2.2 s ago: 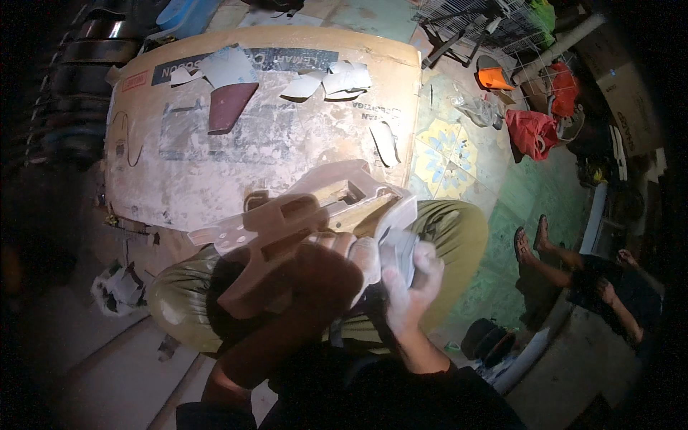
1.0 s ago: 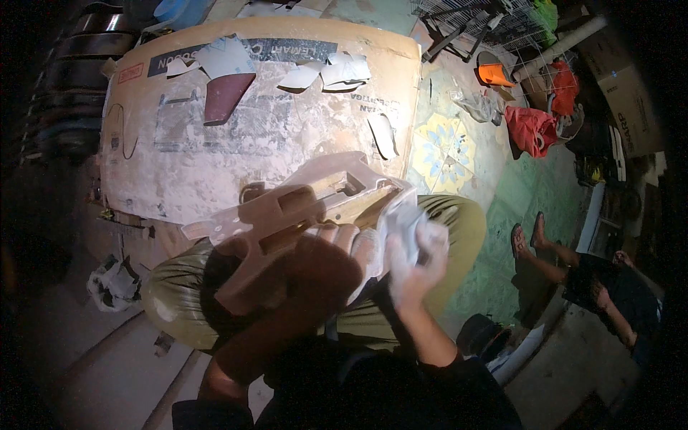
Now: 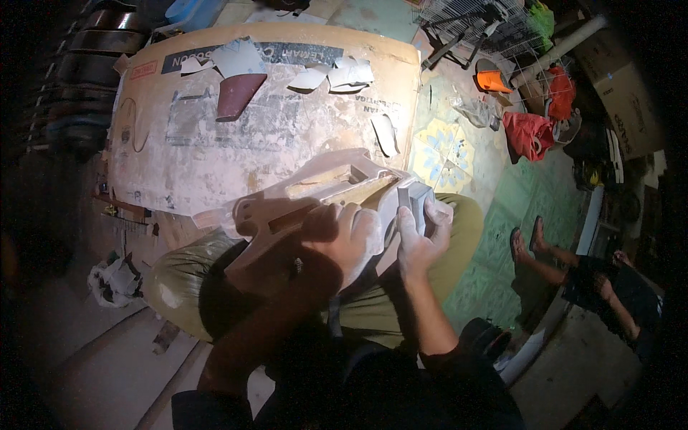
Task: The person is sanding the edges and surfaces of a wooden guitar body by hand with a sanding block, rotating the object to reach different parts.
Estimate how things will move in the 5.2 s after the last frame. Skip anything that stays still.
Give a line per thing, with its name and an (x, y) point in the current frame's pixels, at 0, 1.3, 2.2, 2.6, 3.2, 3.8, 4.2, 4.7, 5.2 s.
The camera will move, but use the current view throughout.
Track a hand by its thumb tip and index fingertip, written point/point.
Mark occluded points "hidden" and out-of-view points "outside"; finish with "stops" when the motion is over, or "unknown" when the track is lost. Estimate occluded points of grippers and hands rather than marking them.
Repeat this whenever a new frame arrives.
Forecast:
wooden guitar body: (312, 210) (300, 210) (298, 209) (298, 211) (294, 210) (302, 181) (302, 185) (292, 180) (335, 180)
gray sanding block: (415, 204) (416, 199) (414, 193) (437, 177) (425, 175) (337, 244) (355, 237) (381, 211) (450, 225)
left hand: (357, 228)/(353, 217) (352, 221)/(352, 210) (350, 212)/(349, 204) (358, 213)/(352, 195) (362, 200)/(354, 197) (338, 188)/(327, 152) (338, 180)/(330, 151) (335, 189)/(305, 157) (236, 156)/(245, 152)
right hand: (397, 217)/(416, 211) (410, 198)/(426, 194) (400, 202)/(416, 194) (425, 183)/(440, 180) (417, 182)/(431, 179) (339, 254)/(352, 180) (353, 242)/(373, 184) (378, 214)/(388, 185) (457, 228)/(452, 192)

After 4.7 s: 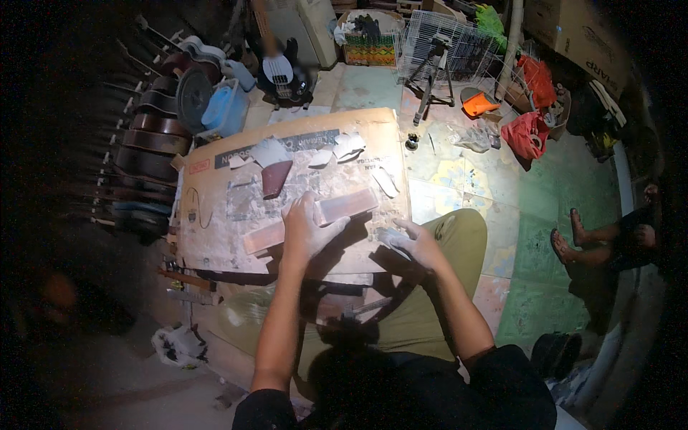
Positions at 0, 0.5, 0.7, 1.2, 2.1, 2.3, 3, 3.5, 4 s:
wooden guitar body: (314, 220) (333, 208) (328, 207) (301, 196) (313, 191) (304, 200) (310, 228) (320, 198) (317, 188)
gray sanding block: (394, 240) (431, 221) (447, 215) (401, 218) (408, 234) (435, 242) (393, 241) (379, 244) (378, 231)
left hand: (344, 221)/(319, 204) (273, 202)/(279, 201) (253, 204)/(267, 201) (229, 179)/(240, 168) (308, 212)/(298, 180) (286, 220)/(283, 188) (260, 232)/(229, 188) (286, 177)/(264, 168) (276, 173)/(273, 153)
right hand: (391, 242)/(396, 219) (432, 219)/(426, 198) (447, 220)/(446, 184) (407, 219)/(402, 185) (407, 236)/(409, 204) (435, 246)/(440, 213) (379, 238)/(387, 229) (368, 249)/(379, 235) (370, 240)/(374, 224)

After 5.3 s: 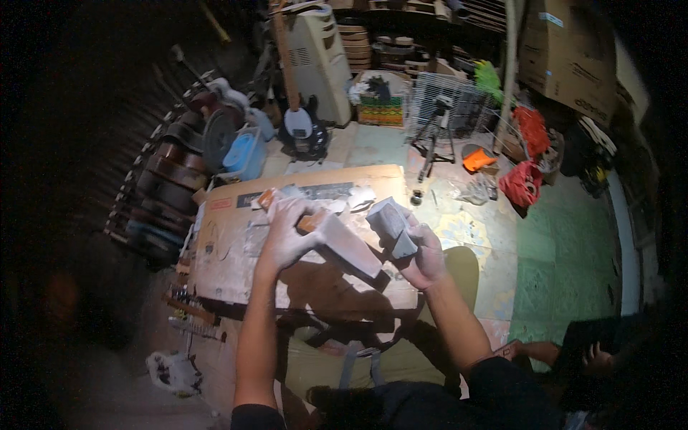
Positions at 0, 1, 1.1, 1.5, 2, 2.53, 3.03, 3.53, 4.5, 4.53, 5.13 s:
wooden guitar body: (323, 231) (322, 226) (325, 227) (324, 231) (316, 233) (289, 221) (293, 209) (325, 193) (335, 188) stops
gray sanding block: (391, 227) (373, 219) (375, 219) (380, 230) (394, 271) (379, 279) (375, 282) (394, 266) (390, 282) stops
left hand: (321, 237)/(312, 211) (362, 226)/(345, 205) (366, 231)/(351, 206) (374, 243)/(357, 216) (311, 221)/(306, 212) (255, 192)/(245, 190) (249, 175)/(249, 166) (305, 149)/(298, 148) (319, 156)/(304, 158) (320, 156)/(305, 158) (321, 163)/(303, 161)
right hand: (413, 229)/(389, 208) (374, 223)/(367, 205) (380, 220)/(371, 203) (387, 228)/(374, 214) (408, 257)/(386, 251) (375, 277)/(374, 274) (366, 283)/(367, 277) (388, 273)/(394, 252) (386, 291)/(389, 270) stops

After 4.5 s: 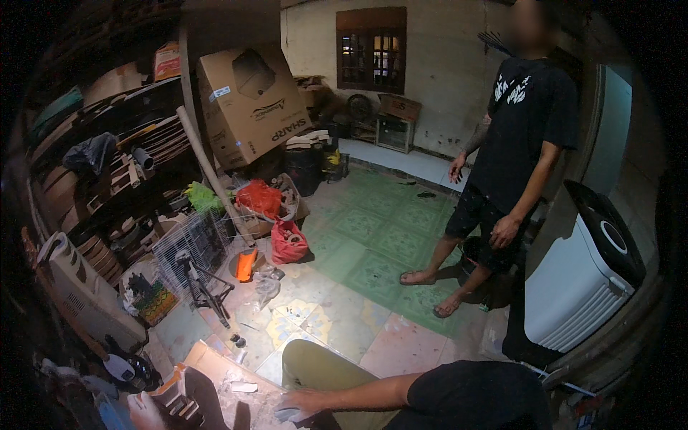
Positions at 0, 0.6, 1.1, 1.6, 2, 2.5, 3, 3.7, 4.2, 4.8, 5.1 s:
wooden guitar body: (177, 404) (175, 408) (179, 408) (194, 427) outside (204, 426) outside outside outside outside outside
gray sanding block: (287, 413) (287, 414) (295, 392) (191, 419) (179, 404) (192, 392) (197, 393) outside outside outside outside
left hand: (145, 393)/(140, 402) (149, 399)/(141, 407) (177, 399)/(162, 404) (195, 421)/(178, 429) (203, 422)/(188, 424) (211, 409)/(192, 409) (215, 411)/(200, 411) outside outside outside outside
right hand: (292, 420)/(275, 408) (292, 422)/(275, 410) (290, 399)/(285, 387) (203, 429)/(179, 409) (188, 414)/(167, 393) (201, 408)/(185, 387) (204, 404)/(188, 381) outside outside outside outside

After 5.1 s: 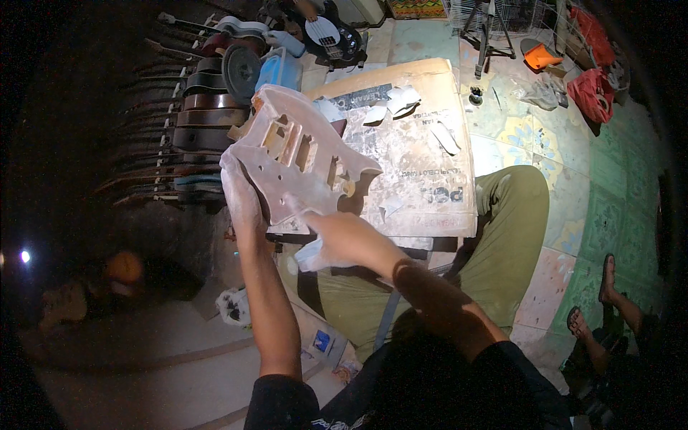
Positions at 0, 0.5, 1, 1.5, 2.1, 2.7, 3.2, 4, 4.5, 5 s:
wooden guitar body: (296, 156) (296, 158) (298, 148) (332, 163) (334, 159) (361, 160) (373, 152) (366, 147) (358, 152) (364, 149)
gray sanding block: (311, 256) (323, 255) (398, 199) (334, 120) (378, 140) (399, 92) (420, 106) (402, 147) (401, 128) (389, 100)
left hand: (223, 154)/(247, 143) (221, 153)/(243, 144) (276, 165)/(249, 147) (344, 145)/(324, 136) (352, 150)/(337, 141) (389, 151)/(380, 131) (394, 136)/(381, 117) (372, 148)/(362, 128) (371, 143)/(364, 128) (363, 140)/(355, 128)
right hand: (306, 264)/(295, 190) (317, 265)/(319, 199) (388, 209)/(393, 183) (329, 137)/(320, 95) (365, 151)/(372, 114) (386, 108)/(402, 79) (405, 123)/(424, 100) (382, 153)/(402, 127) (387, 135)/(406, 114) (375, 111)/(392, 88)

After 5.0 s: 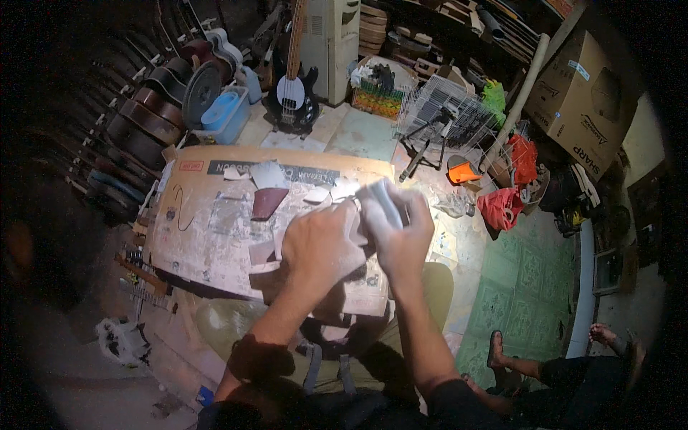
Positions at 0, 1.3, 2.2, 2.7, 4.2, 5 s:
gray sanding block: (382, 205) (390, 260) (383, 249) (400, 219) (370, 211) (396, 292)
left hand: (340, 226)/(337, 215) (348, 244)/(328, 225) (352, 241)/(344, 228) (368, 259)/(361, 236) (336, 242)/(332, 231) (321, 213)/(308, 217)
right hand: (367, 210)/(387, 197) (375, 271)/(395, 250) (370, 252)/(388, 240) (387, 226)/(402, 214) (358, 220)/(376, 206) (389, 296)/(401, 280)

